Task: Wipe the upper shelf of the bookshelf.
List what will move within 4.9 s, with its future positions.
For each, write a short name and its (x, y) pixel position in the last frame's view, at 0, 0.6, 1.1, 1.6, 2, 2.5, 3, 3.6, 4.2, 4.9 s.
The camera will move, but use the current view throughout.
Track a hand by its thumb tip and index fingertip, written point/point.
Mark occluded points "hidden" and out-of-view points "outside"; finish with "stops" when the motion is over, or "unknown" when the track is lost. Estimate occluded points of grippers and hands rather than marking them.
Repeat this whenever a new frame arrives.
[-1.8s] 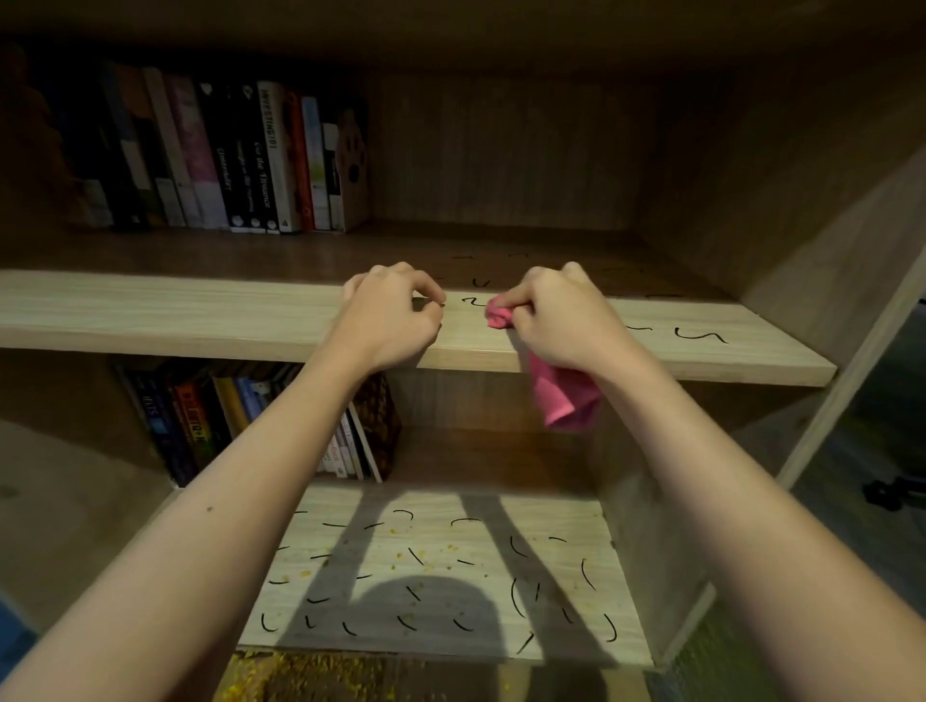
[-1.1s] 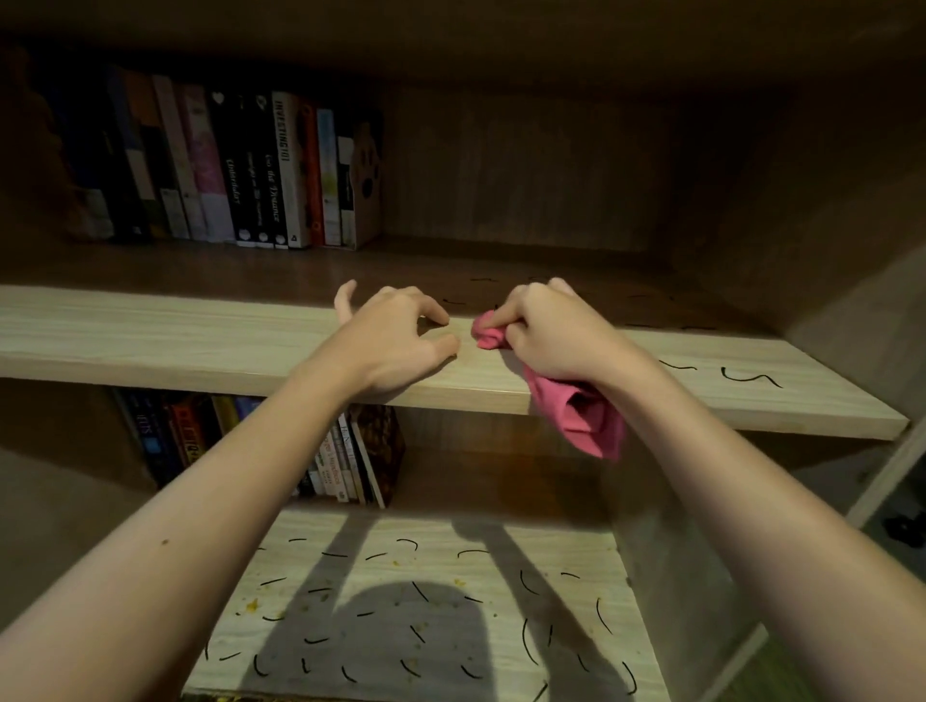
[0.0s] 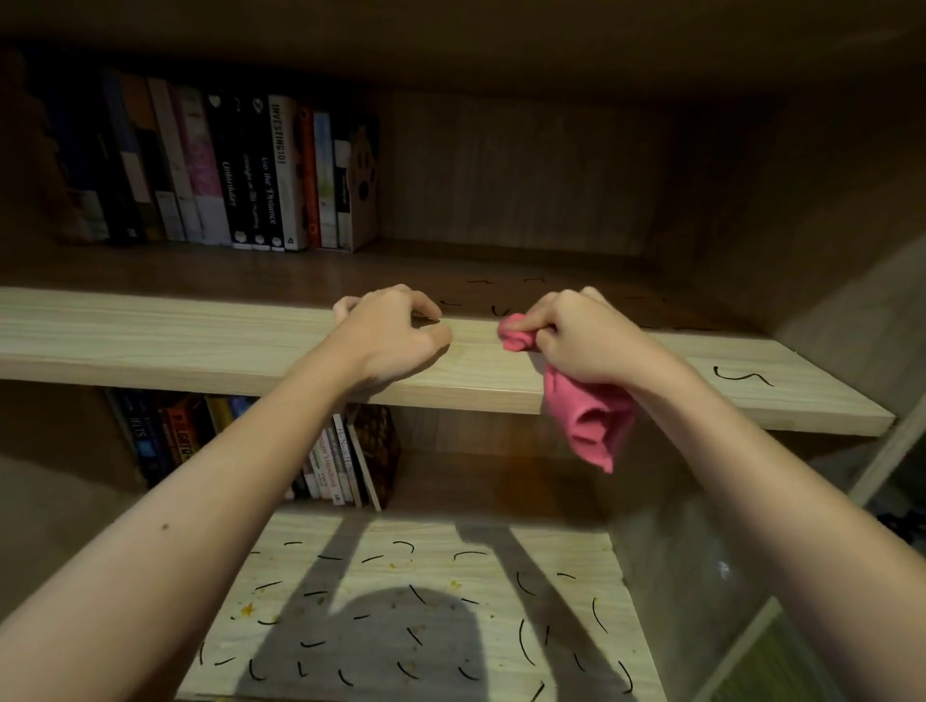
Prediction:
pink cleaning cloth: (582, 405) (556, 357) (565, 366) (522, 347) (517, 339) (513, 389) (569, 462) (590, 481) (766, 517) (715, 463)
left hand: (448, 316)/(446, 305) (462, 314)/(434, 300) (462, 315)/(436, 301) (403, 302)/(394, 295) (409, 306)/(401, 294) (393, 289)/(394, 297) (409, 304)/(417, 294) (421, 332)/(435, 325) (584, 344)/(585, 338) (580, 352)/(591, 343)
right hand: (540, 332)/(499, 332) (513, 308)/(483, 308) (514, 304)/(479, 308) (482, 298)/(468, 300) (475, 290)/(446, 291) (447, 317)/(403, 323) (535, 338)/(483, 329) (578, 367)/(548, 349) (733, 391)/(684, 367) (656, 352)/(612, 354)

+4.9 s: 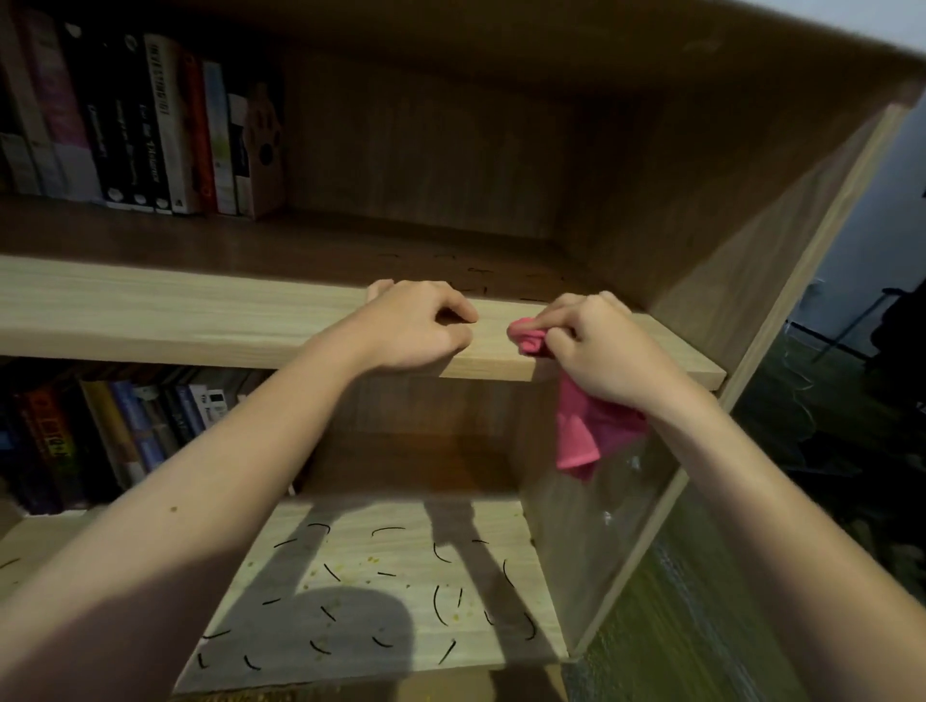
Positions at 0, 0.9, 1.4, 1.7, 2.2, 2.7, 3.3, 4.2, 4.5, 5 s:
pink cleaning cloth: (587, 417) (539, 435) (587, 438) (618, 434) (575, 404) (603, 425) (652, 451) (642, 451) (656, 447) (697, 440)
left hand: (474, 319)/(486, 312) (467, 315)/(484, 312) (463, 319)/(480, 312) (463, 315)/(480, 308) (486, 319)/(482, 303) (484, 318)/(479, 297) (542, 309)/(529, 306) (552, 320)/(531, 316) (550, 321)/(532, 315) (552, 320)/(548, 317)
right hand: (541, 319)/(505, 322) (502, 323)/(472, 323) (557, 319)/(536, 317) (592, 322)/(559, 322) (538, 318)/(504, 314) (549, 315)/(512, 324) (635, 341)/(586, 343) (636, 342)/(595, 342) (636, 334)/(594, 336) (660, 333)/(642, 326)

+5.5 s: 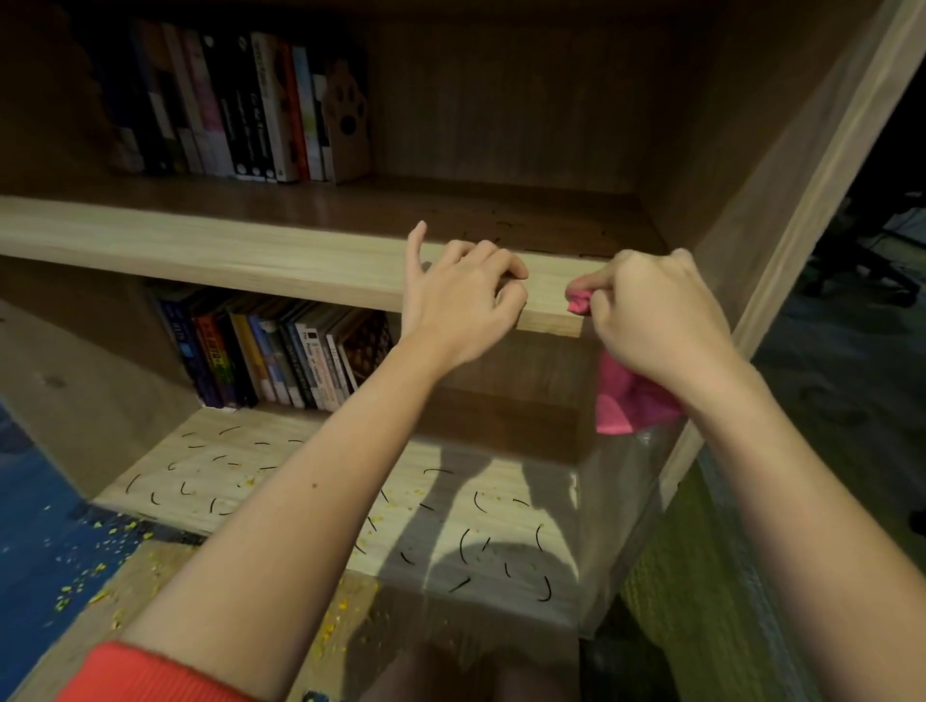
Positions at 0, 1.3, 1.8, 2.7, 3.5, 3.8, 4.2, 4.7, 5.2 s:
pink cleaning cloth: (627, 397) (633, 374) (626, 395) (620, 350) (652, 334) (642, 313) (634, 299) (612, 335) (617, 325)
left hand: (517, 269)/(524, 272) (495, 237)/(501, 249) (478, 236)/(495, 247) (456, 223)/(485, 225) (500, 236)/(510, 233) (500, 244)/(509, 238) stops
right hand: (600, 283)/(575, 282) (601, 269)/(567, 274) (599, 277)/(555, 291) (618, 238)/(581, 237) (624, 250)/(609, 254) (604, 239)/(590, 245) (595, 230)/(580, 237) (568, 247)/(548, 251) (584, 240)/(559, 247)

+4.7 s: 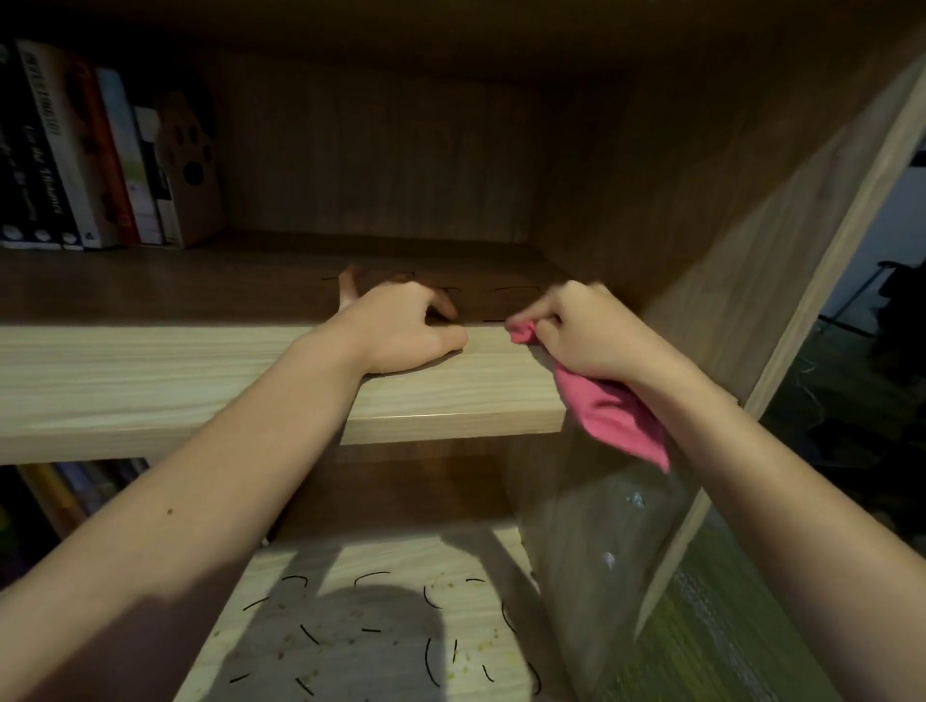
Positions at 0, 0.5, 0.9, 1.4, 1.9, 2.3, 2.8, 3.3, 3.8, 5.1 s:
pink cleaning cloth: (600, 405) (608, 396) (624, 375) (578, 370) (561, 440) (601, 370) (614, 374) (577, 325) (596, 328) (575, 320)
left hand: (465, 321)/(463, 312) (467, 321)/(464, 306) (465, 319)/(462, 308) (412, 283)/(422, 299) (400, 283)/(431, 292) (397, 283)/(437, 301) (485, 294)/(498, 299) (534, 309)/(493, 299) (529, 307)/(494, 302) (510, 305)/(472, 301)
right hand: (536, 315)/(506, 319) (553, 308)/(520, 315) (568, 303)/(537, 307) (514, 301)/(485, 302) (477, 333)/(435, 344) (576, 294)/(547, 298) (573, 305)/(551, 316) (540, 277)/(527, 290) (544, 282)/(526, 287) (528, 277)/(508, 278)

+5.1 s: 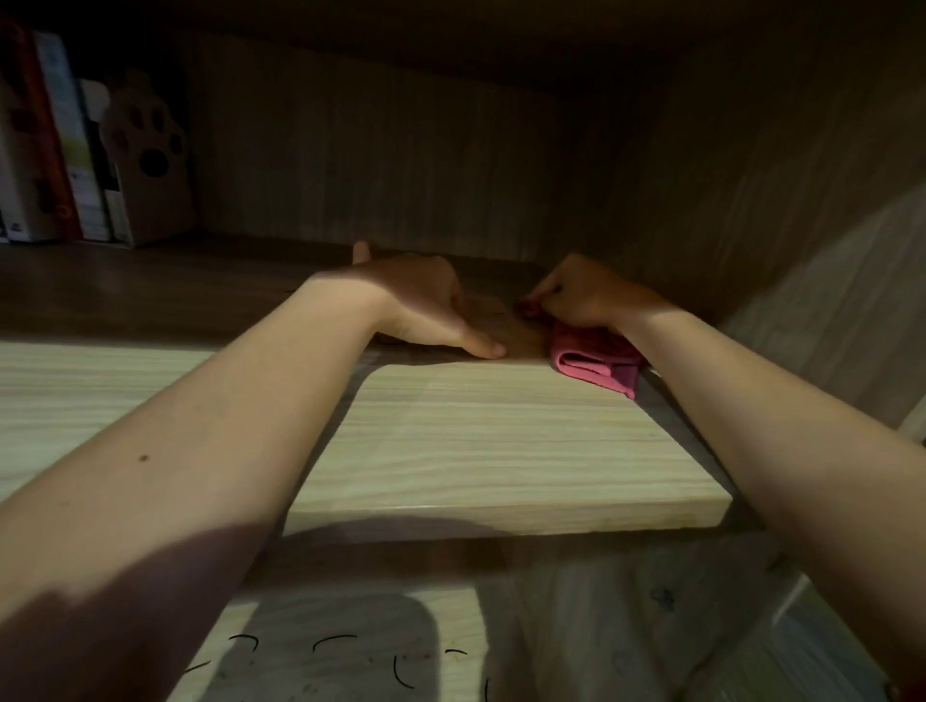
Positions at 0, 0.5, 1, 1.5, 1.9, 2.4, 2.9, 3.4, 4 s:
pink cleaning cloth: (590, 356) (583, 366) (572, 357) (573, 390) (559, 391) (542, 403) (571, 394) (566, 395) (542, 402)
left hand: (510, 336)/(466, 328) (512, 336)/(473, 331) (500, 338)/(468, 321) (413, 337)/(400, 327) (389, 342)/(374, 317) (383, 352)/(369, 321) (382, 349)/(369, 320) (359, 340)/(348, 304) (325, 330)/(327, 331)
right hand: (535, 302)/(511, 302) (514, 303)/(482, 307) (515, 294)/(485, 300) (491, 320)/(437, 329) (475, 318)/(438, 319) (440, 327)/(398, 338) (468, 322)/(433, 339) (484, 330)/(442, 339) (455, 329)/(428, 341)

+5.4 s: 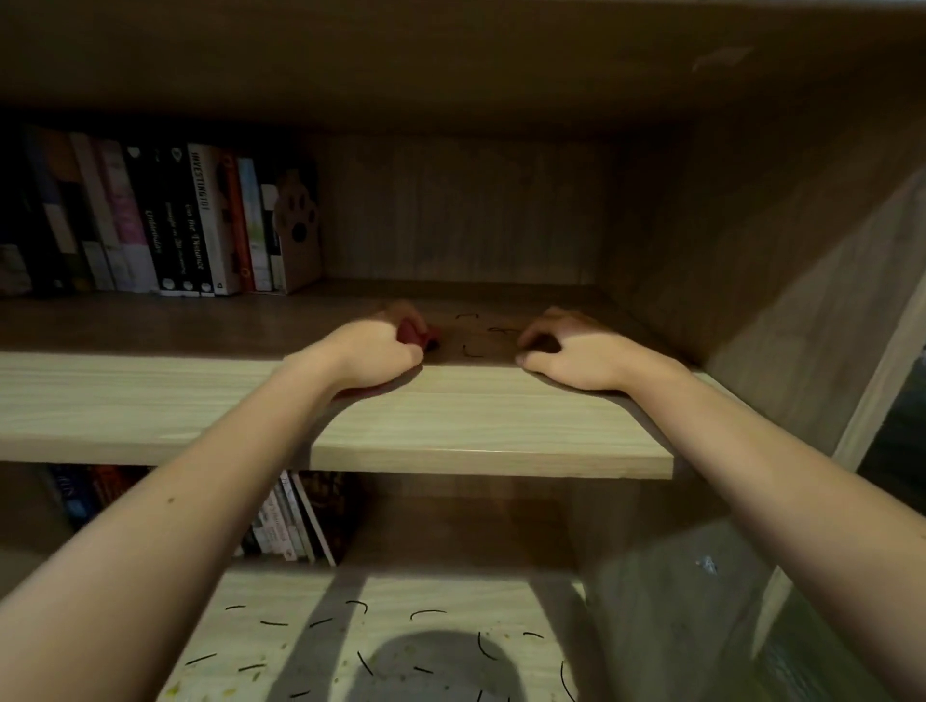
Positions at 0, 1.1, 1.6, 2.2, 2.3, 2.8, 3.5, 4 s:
pink cleaning cloth: (412, 336) (406, 336) (452, 345) (407, 345) (434, 338) (467, 336) (466, 320) (455, 333)
left hand: (427, 351)/(419, 354) (434, 343)/(451, 343) (442, 350)/(480, 349) (399, 354)/(433, 355) (431, 341)/(459, 339) (461, 336)/(493, 326) (457, 318)/(510, 320) (457, 324)/(515, 332)
right hand: (510, 353)/(512, 347) (506, 356)/(508, 343) (506, 359)/(508, 345) (506, 358)/(508, 347) (506, 358)/(508, 347) (515, 350)/(540, 316) (515, 347)/(526, 323) (512, 343)/(529, 325)

